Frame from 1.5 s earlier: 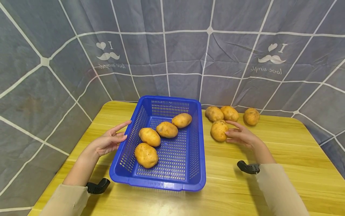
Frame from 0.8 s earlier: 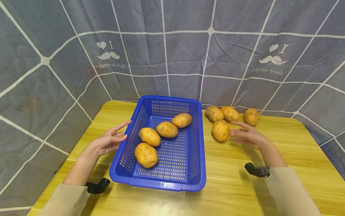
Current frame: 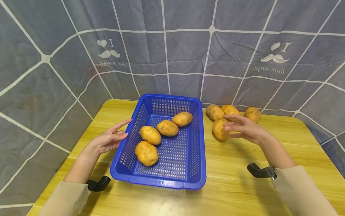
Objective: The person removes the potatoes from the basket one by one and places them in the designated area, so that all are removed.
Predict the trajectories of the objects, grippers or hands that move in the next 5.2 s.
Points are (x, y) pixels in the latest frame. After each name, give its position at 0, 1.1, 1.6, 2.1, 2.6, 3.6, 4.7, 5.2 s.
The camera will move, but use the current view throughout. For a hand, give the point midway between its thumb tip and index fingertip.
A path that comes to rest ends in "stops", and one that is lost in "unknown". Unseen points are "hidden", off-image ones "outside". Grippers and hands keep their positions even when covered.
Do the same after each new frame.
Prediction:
large yellow potato: (147, 154) (147, 154) (147, 154) (147, 154) (147, 154) (146, 154) (146, 160) (146, 161)
right hand: (224, 123) (198, 119) (181, 121) (163, 126) (152, 138) (147, 150) (143, 156) (143, 157)

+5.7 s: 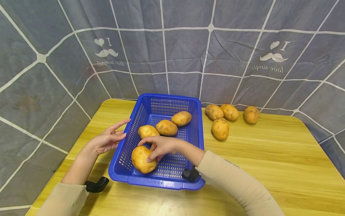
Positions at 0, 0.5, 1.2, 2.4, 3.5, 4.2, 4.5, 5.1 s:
large yellow potato: (144, 160) (143, 157) (144, 155) (147, 151) (153, 142) (155, 140) (156, 139) (164, 134)
right hand: (141, 155) (141, 152) (143, 150) (146, 146) (154, 137) (156, 133) (157, 132) (165, 128)

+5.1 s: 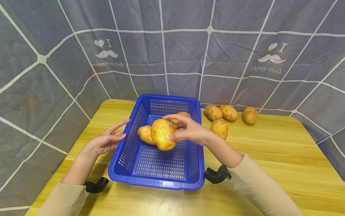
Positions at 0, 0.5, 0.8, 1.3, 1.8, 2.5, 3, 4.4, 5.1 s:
large yellow potato: (163, 134) (169, 134) (173, 133) (178, 133) (182, 132) (189, 132) (193, 132) (210, 131) (220, 132)
right hand: (165, 129) (171, 128) (175, 127) (178, 127) (184, 127) (191, 128) (195, 126) (214, 127) (223, 128)

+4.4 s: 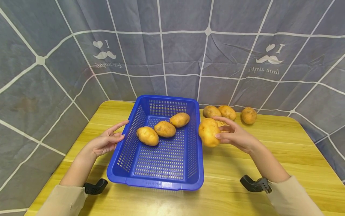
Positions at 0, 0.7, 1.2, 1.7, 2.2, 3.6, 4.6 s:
large yellow potato: (209, 132) (218, 134) (223, 134) (227, 134) (231, 135) (238, 132) (235, 131)
right hand: (212, 127) (222, 128) (227, 129) (231, 130) (235, 130) (242, 127) (238, 126)

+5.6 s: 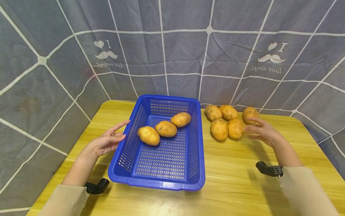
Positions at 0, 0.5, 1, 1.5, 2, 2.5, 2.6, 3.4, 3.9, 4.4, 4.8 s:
right hand: (244, 123) (237, 119) (225, 118) (213, 118) (198, 117) (176, 118) (173, 118) (174, 116) (176, 116) (176, 114) (174, 114)

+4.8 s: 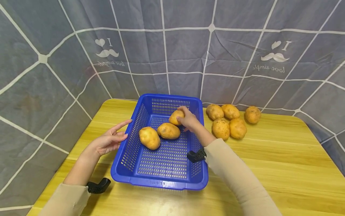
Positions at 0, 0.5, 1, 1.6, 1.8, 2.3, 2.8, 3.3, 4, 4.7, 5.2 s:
oval yellow potato: (177, 118) (174, 115) (172, 116) (171, 118) (171, 118) (173, 119) (176, 119) (184, 121) (196, 123) (210, 126) (219, 128)
right hand: (175, 113) (173, 111) (171, 111) (171, 113) (171, 114) (173, 114) (178, 115) (186, 117) (198, 119) (213, 123) (223, 125)

